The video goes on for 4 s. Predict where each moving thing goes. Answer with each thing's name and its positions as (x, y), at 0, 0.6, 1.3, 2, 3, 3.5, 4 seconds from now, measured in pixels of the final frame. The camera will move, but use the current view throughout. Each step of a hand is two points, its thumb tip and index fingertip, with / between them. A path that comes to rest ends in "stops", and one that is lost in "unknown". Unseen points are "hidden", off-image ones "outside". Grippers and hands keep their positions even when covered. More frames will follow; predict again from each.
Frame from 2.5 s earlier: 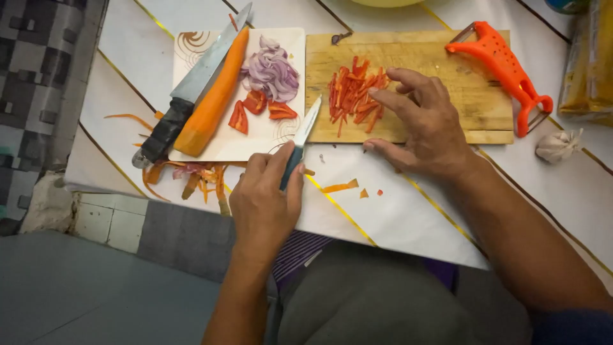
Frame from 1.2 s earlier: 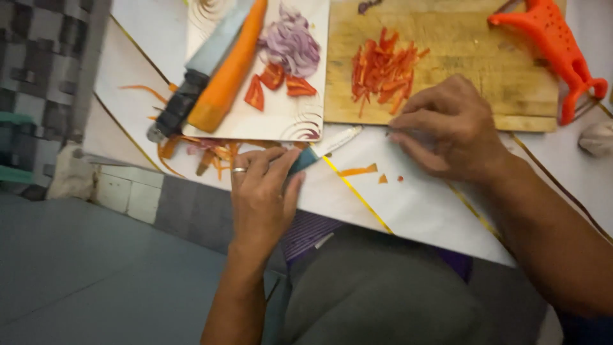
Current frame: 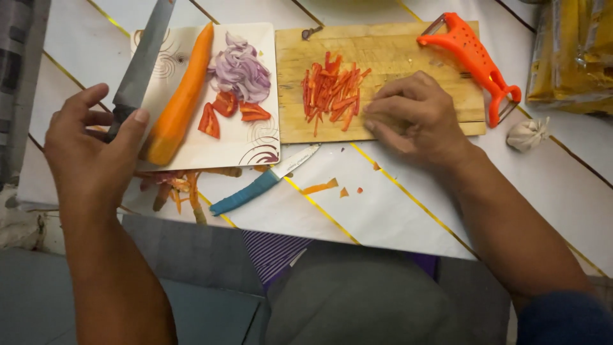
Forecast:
large kitchen knife with black handle: (134, 86) (153, 120) (185, 157) (267, 173) (280, 181) (315, 156) (322, 164)
left hand: (140, 115)/(106, 87) (123, 150)/(143, 136) (174, 187)/(182, 163) (246, 216)/(257, 184) (274, 214)/(279, 207) (304, 199)/(304, 170) (313, 205)/(311, 182)
right hand: (364, 121)/(368, 112) (356, 125)/(359, 111) (361, 123)/(362, 111) (359, 100)/(358, 78) (350, 92)/(344, 85) (356, 125)/(357, 117) (370, 121)/(378, 112)

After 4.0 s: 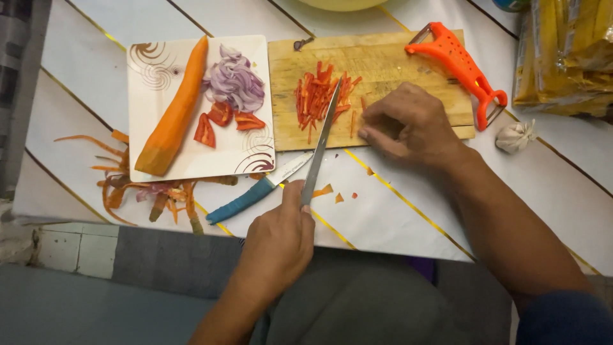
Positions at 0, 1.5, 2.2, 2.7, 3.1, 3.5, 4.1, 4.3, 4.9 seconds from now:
large kitchen knife with black handle: (313, 172) (189, 186) (198, 194) (236, 183) (294, 173) (324, 165) (345, 150) (353, 147) (354, 149)
chunk of red pepper: (249, 122) (249, 122) (244, 131) (369, 107) (372, 111) (373, 110) (370, 114) stops
left hand: (306, 212)/(304, 190) (199, 228)/(164, 178) (207, 233)/(175, 186) (238, 221)/(213, 170) (293, 210)/(281, 164) (322, 197)/(317, 156) (334, 190)/(334, 157) (337, 193)/(340, 150) (353, 197)/(347, 151)
right hand: (360, 129)/(367, 121) (321, 100)/(330, 94) (252, 131)/(252, 126) (377, 119)/(376, 110) (382, 114)/(380, 89) (366, 123)/(375, 93) (370, 118)/(368, 111) (371, 116)/(368, 111) (366, 119)/(366, 113)

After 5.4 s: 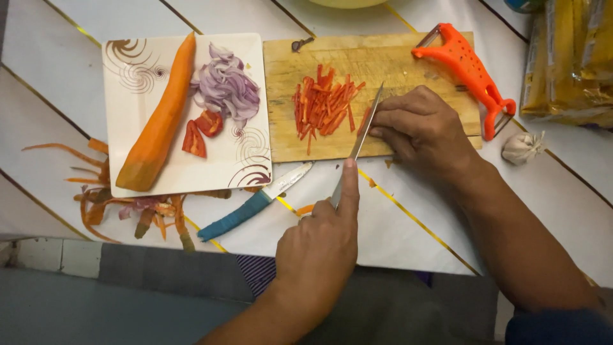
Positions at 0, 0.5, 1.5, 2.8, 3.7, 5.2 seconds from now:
large kitchen knife with black handle: (351, 161) (350, 160) (361, 134) (357, 162) (361, 142) (359, 157)
chunk of red pepper: (366, 122) (363, 118) (371, 128) (371, 128) (374, 130) (380, 129)
left hand: (335, 222)/(348, 166) (330, 225)/(347, 166) (352, 208)/(353, 137) (337, 220)/(353, 172) (330, 211)/(353, 147) (327, 224)/(353, 163)
right hand: (367, 127)/(369, 124) (368, 127)/(368, 123) (374, 137)/(371, 137) (372, 134)/(374, 131) (375, 132)/(374, 136) (384, 132)/(380, 130)

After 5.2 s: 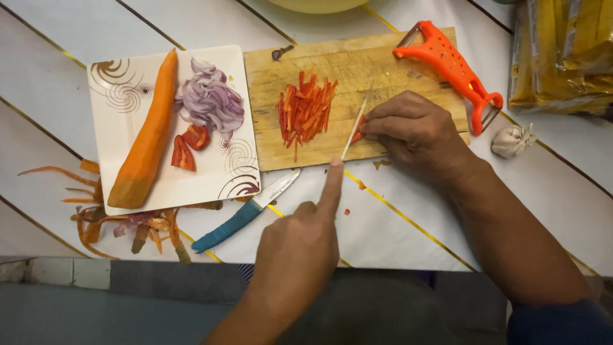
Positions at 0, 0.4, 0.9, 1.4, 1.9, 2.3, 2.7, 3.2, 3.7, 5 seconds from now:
large kitchen knife with black handle: (343, 158) (343, 166) (345, 168) (346, 166) (345, 160) (353, 133) (335, 146) (348, 162) (343, 162) (348, 138)
left hand: (316, 226)/(336, 165) (339, 218)/(339, 174) (332, 228)/(345, 175) (331, 230)/(343, 175) (322, 231)/(338, 166) (331, 205)/(347, 136) (320, 210)/(329, 150) (323, 223)/(347, 166) (333, 217)/(341, 168) (339, 206)/(339, 138)
right hand: (366, 131)/(362, 130) (376, 121)/(364, 129) (365, 127)/(363, 128) (363, 128)/(362, 127) (364, 127)/(361, 123) (366, 132)/(365, 131) (367, 130)/(367, 128) (366, 129)/(368, 126) (366, 127)/(366, 125) (364, 136)/(366, 131)

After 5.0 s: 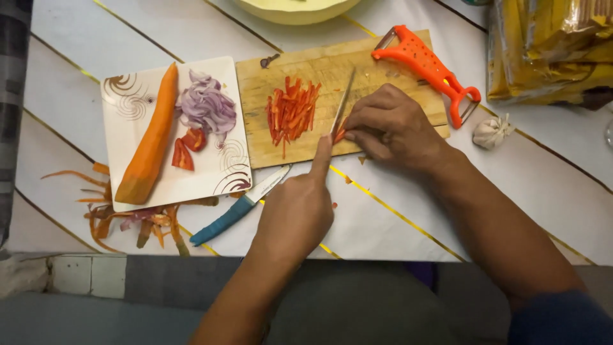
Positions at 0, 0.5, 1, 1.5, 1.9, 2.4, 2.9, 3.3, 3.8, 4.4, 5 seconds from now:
large kitchen knife with black handle: (331, 136) (312, 148) (321, 151) (325, 152) (326, 157) (333, 135) (332, 135) (322, 146) (314, 147) (328, 158) (333, 136)
chunk of red pepper: (341, 132) (339, 130) (339, 129) (339, 126) (334, 130) (338, 122) (339, 129) (336, 130) (335, 131) (336, 128) (338, 119)
left hand: (325, 200)/(323, 137) (298, 200)/(305, 147) (297, 211)/(313, 153) (305, 212)/(318, 157) (329, 209)/(323, 163) (317, 199)/(328, 138) (312, 196)/(325, 137) (310, 209)/(317, 148) (299, 207)/(309, 148) (319, 215)/(324, 164) (313, 195)/(327, 138)
right hand: (344, 133)/(345, 128) (344, 131)/(343, 129) (351, 122)/(345, 125) (347, 121)/(341, 123) (339, 129)/(338, 123) (339, 127)/(337, 125) (334, 133)/(341, 127) (333, 135)/(341, 127) (338, 131)/(341, 129) stops

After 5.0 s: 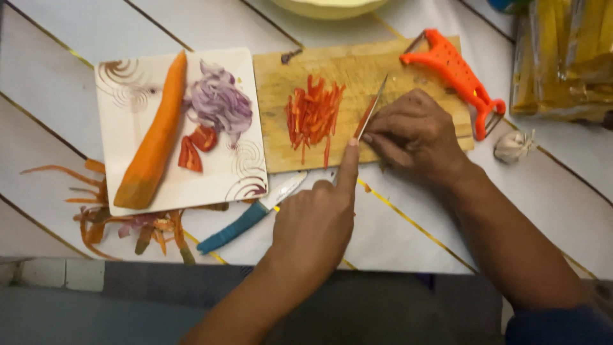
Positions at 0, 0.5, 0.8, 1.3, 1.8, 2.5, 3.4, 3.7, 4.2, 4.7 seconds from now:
large kitchen knife with black handle: (358, 140) (356, 136) (337, 163) (342, 161) (351, 161) (354, 148) (342, 159) (346, 162) (349, 164) (343, 168)
chunk of red pepper: (365, 123) (364, 134) (362, 137) (362, 136) (363, 134) (365, 130) (361, 138) stops
left hand: (332, 202)/(352, 142) (331, 199)/(346, 135) (320, 217)/(327, 160) (315, 221)/(335, 162) (335, 218)/(345, 166) (321, 214)/(349, 153) (328, 216)/(334, 156) (321, 222)/(340, 164) (322, 229)/(342, 169) (316, 237)/(335, 171)

